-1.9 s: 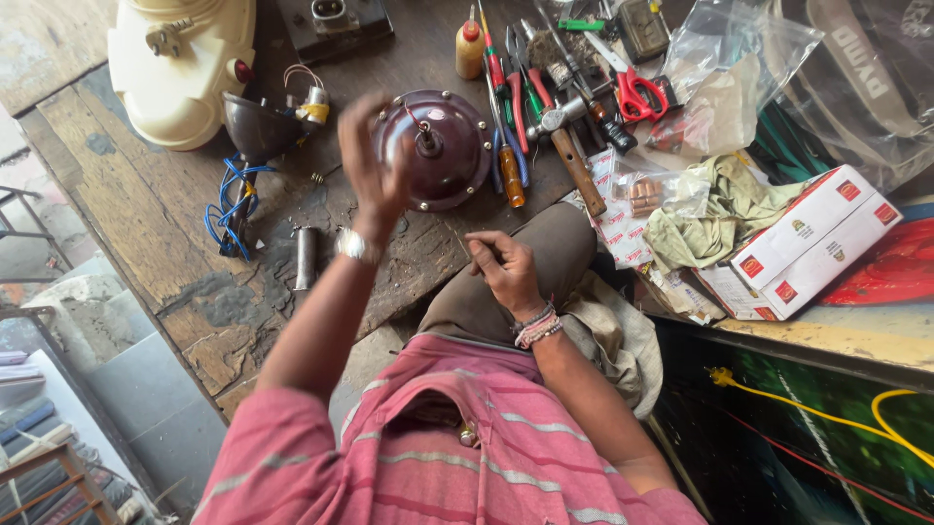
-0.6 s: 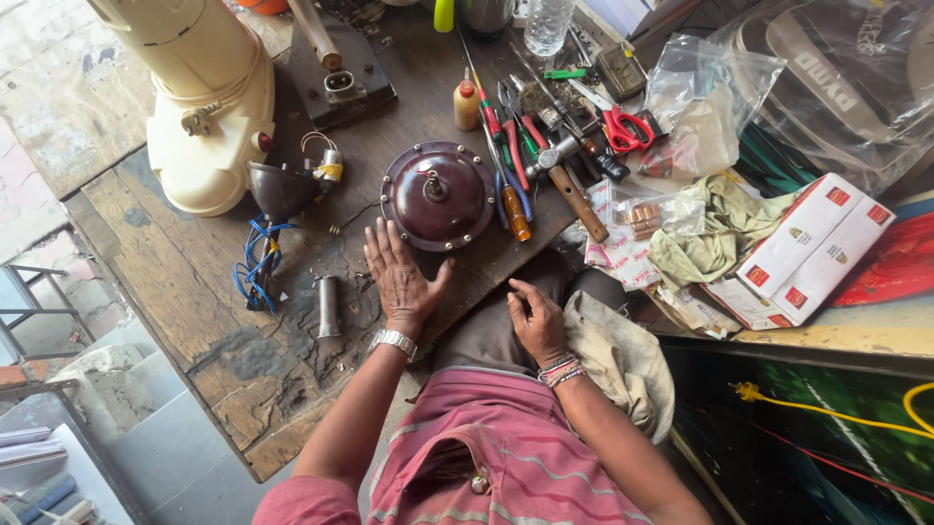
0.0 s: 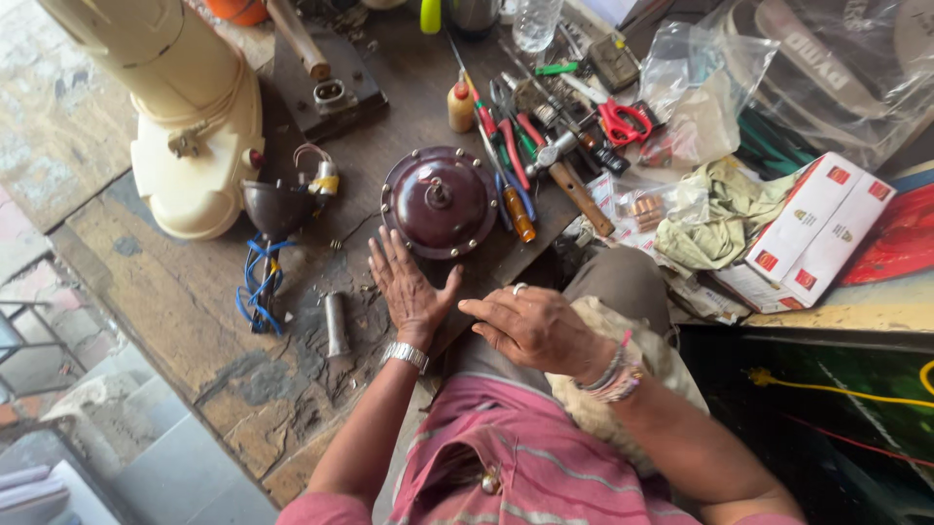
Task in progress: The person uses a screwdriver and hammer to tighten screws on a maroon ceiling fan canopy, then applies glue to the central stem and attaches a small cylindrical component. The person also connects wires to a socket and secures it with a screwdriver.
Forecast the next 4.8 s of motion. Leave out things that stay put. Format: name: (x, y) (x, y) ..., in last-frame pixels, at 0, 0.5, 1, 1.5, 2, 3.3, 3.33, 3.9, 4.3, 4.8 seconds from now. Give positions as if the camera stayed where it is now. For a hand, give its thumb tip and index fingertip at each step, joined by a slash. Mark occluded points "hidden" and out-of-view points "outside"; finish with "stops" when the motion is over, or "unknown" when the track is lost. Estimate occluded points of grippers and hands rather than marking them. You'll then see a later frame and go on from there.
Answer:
maroon ceiling fan motor housing: (439, 203) (439, 203) (439, 203) (429, 208) (430, 210) (428, 209) (429, 209) (433, 215) (436, 223) (436, 223)
small yellowish squeeze bottle with red cap: (460, 106) (460, 106) (488, 88) (502, 172) (474, 184) (472, 177) (473, 176) (530, 122) (480, 115) (446, 136)
left hand: (459, 273)/(390, 235) (451, 272)/(384, 233) (443, 274)/(395, 229) (431, 265)/(409, 209) (425, 255)/(407, 197) (420, 255)/(407, 195) (421, 255)/(407, 195) (433, 278)/(419, 225) (451, 287)/(382, 233) (451, 281)/(377, 220)
right hand: (480, 333)/(468, 305) (467, 128)/(483, 70) (475, 116)/(486, 84) (504, 192)/(503, 151) (474, 203)/(480, 159) (471, 197)/(481, 151) (473, 194)/(484, 149) (533, 128)/(557, 110) (472, 130)/(486, 94) (453, 168)/(455, 130)

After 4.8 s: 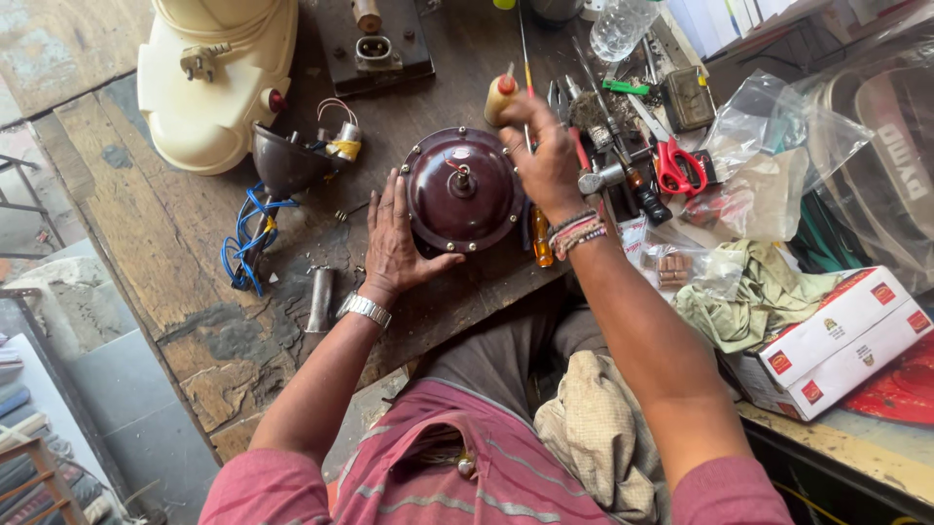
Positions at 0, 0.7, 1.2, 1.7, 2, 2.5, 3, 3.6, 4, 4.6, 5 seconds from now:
maroon ceiling fan motor housing: (461, 190) (466, 185) (463, 184) (466, 181) (466, 181) (467, 164) (466, 147) (474, 169) (508, 192) (487, 201) (471, 180)
ball-peen hammer with wooden handle: (611, 204) (611, 204) (611, 204) (601, 203) (604, 197) (644, 230) (585, 222) (594, 196) (599, 207) (599, 207) (592, 199)
left hand: (461, 258)/(399, 173) (462, 257)/(404, 173) (461, 256)/(402, 173) (461, 252)/(403, 168) (473, 197)/(416, 122) (463, 138)/(425, 91) (438, 113)/(403, 75) (478, 140)/(414, 72) (532, 156)/(515, 128) (511, 116)/(519, 144) (486, 96)/(491, 135)
right hand: (498, 137)/(512, 93) (444, 188)/(471, 147) (448, 180)/(459, 158) (583, 222)/(611, 188) (599, 215)/(618, 185) (625, 221)/(611, 210) (574, 215)/(563, 216) (582, 191)/(597, 178) (556, 192)/(543, 173) (509, 248)/(495, 251) (590, 210)/(615, 198)

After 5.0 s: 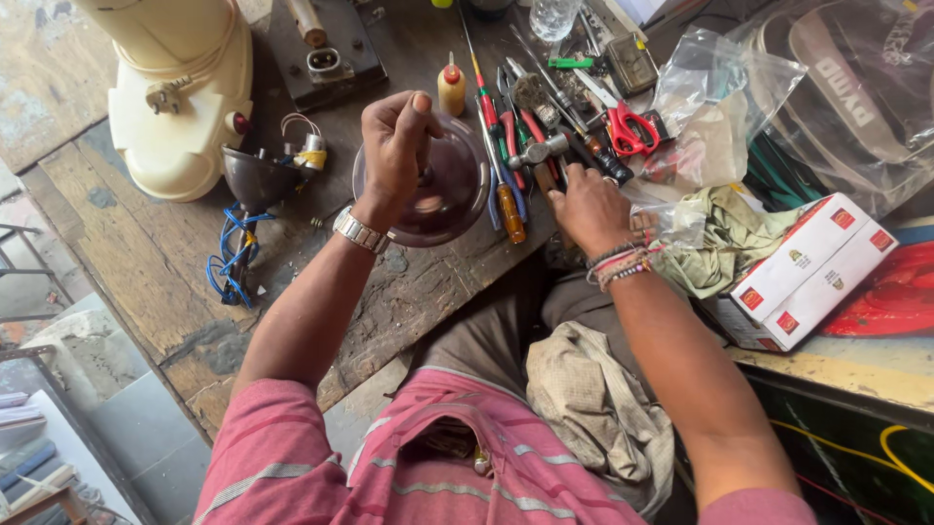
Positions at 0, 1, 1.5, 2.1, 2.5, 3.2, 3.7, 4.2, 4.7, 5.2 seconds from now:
maroon ceiling fan motor housing: (423, 179) (427, 178) (434, 176) (443, 193) (484, 253) (438, 186) (441, 188) (437, 187) (426, 187) (438, 180)
ball-peen hammer with wooden handle: (547, 182) (581, 170) (573, 166) (584, 168) (584, 168) (584, 168) (578, 159) (581, 163) (552, 187) (569, 161)
left hand: (422, 97)/(437, 134) (427, 97)/(443, 134) (399, 97)/(430, 130) (448, 129)/(462, 155) (493, 197)/(502, 222) (447, 125)/(457, 149) (450, 122)/(463, 146) (445, 120)/(459, 145) (421, 116)/(449, 136) (419, 116)/(445, 135)
right hand: (554, 195)/(577, 180) (585, 159)/(563, 179) (577, 163)/(554, 184) (510, 171)/(508, 163) (474, 203)/(468, 201) (528, 307)/(526, 283) (557, 173)/(571, 158) (571, 153)/(579, 139) (535, 161)/(536, 166) (553, 161)/(562, 140)

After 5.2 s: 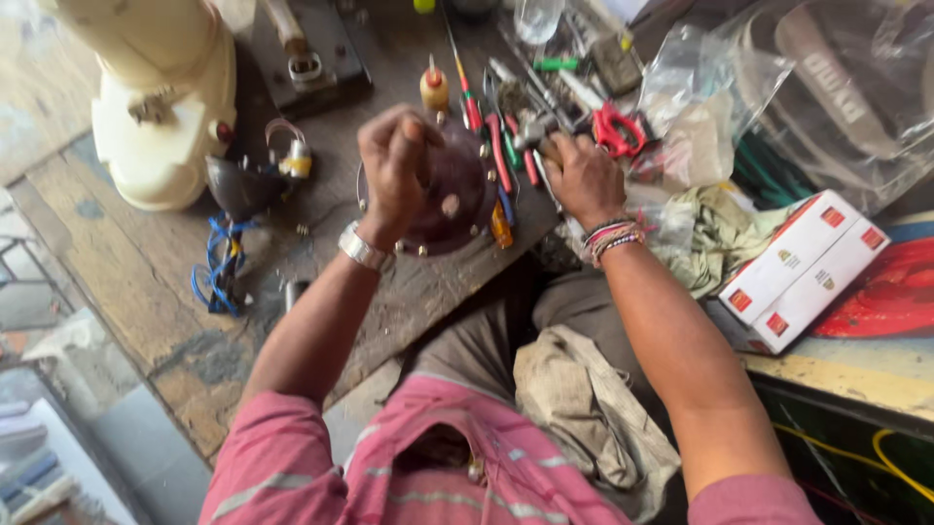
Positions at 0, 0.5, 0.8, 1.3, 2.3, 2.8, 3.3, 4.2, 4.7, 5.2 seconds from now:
maroon ceiling fan motor housing: (428, 187) (460, 220) (476, 242) (433, 192) (444, 207) (462, 231) (426, 188) (426, 199) (420, 207) (425, 210)
ball-peen hammer with wooden handle: (560, 163) (567, 170) (567, 170) (567, 170) (567, 170) (567, 170) (567, 170) (573, 171) (550, 196) (561, 166)
left hand: (405, 123)/(434, 141) (481, 184)/(493, 200) (510, 214)/(510, 221) (445, 135)/(455, 154) (473, 169)/(482, 179) (503, 227)/(496, 231) (439, 131)/(446, 155) (422, 137)/(444, 157) (421, 139)/(447, 157) (427, 139)/(443, 164)
right hand: (545, 162)/(554, 141) (469, 158)/(460, 168) (458, 173)/(455, 177) (514, 295)/(510, 289) (483, 159)/(471, 162) (482, 187)/(475, 193) (519, 285)/(522, 287) (572, 152)/(558, 173) (548, 170)/(542, 195) (560, 171)/(564, 140)

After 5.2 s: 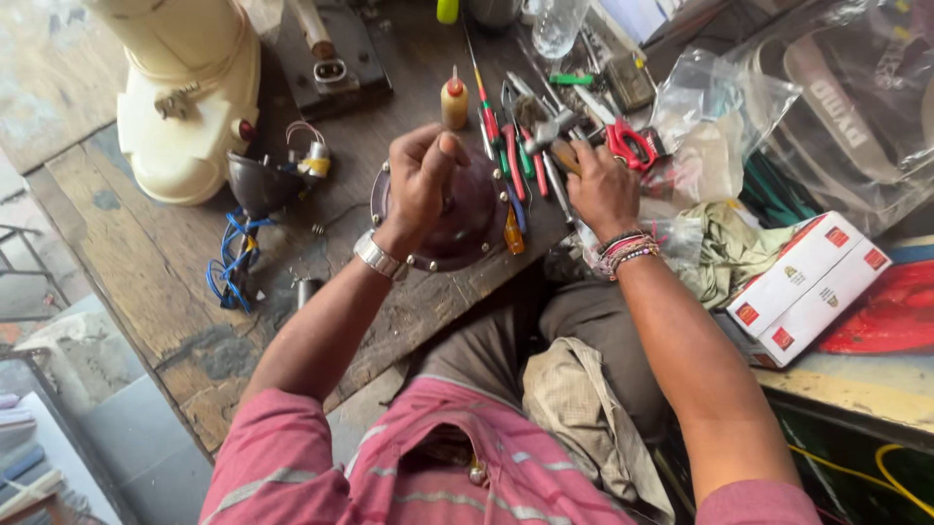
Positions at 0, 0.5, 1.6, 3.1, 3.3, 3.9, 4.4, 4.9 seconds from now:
maroon ceiling fan motor housing: (439, 203) (467, 227) (435, 185) stops
ball-peen hammer with wooden handle: (574, 165) (592, 153) stops
left hand: (446, 131)/(459, 158) (502, 196)/(509, 206) (450, 125)/(461, 150) (440, 122)/(466, 135) (426, 115)/(428, 125) (444, 174)/(428, 169) (441, 179)/(441, 160) (439, 176)/(437, 153)
right hand: (570, 170)/(575, 139) (474, 177)/(459, 179) (514, 309)/(519, 302) (535, 213)/(528, 202) (531, 209)/(526, 199) (520, 204)/(513, 197) (515, 205)/(511, 195) (510, 212)/(500, 193)

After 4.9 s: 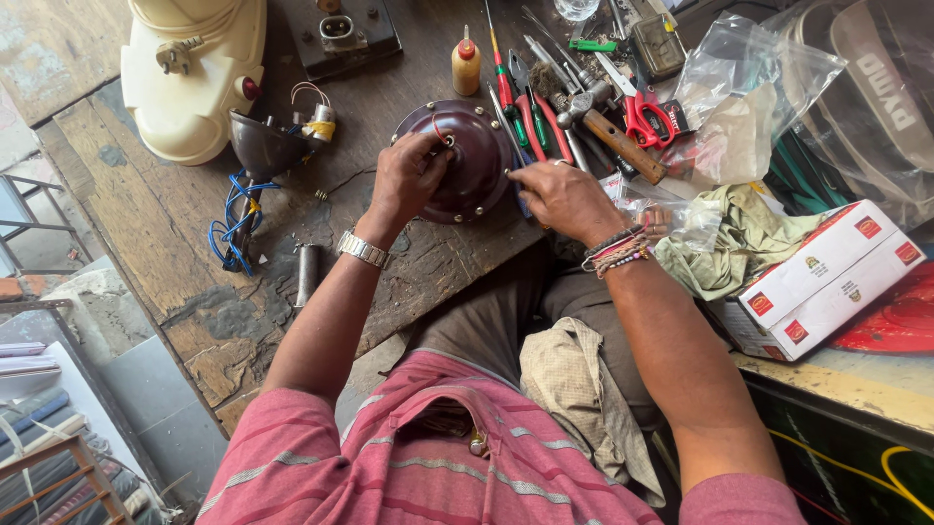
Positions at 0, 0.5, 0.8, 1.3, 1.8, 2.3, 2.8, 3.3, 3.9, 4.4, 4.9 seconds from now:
left hand: (450, 153)/(449, 129) (441, 147)/(439, 139) (419, 171)/(412, 172) (444, 149)/(433, 146) (391, 156)/(395, 156) (403, 164)/(402, 153) (416, 193)/(413, 172) (416, 178)/(422, 205) (428, 185)/(426, 172) (425, 190)/(420, 201) (439, 181)/(441, 177)
right hand: (521, 194)/(512, 174) (512, 216)/(502, 187) (514, 220)/(503, 187) (516, 221)/(504, 187) (520, 221)/(508, 187) (481, 191)/(478, 180) (440, 200)/(429, 173) (439, 190)/(440, 180) (446, 184)/(447, 174) (439, 187)/(442, 176) (449, 175)/(446, 167)

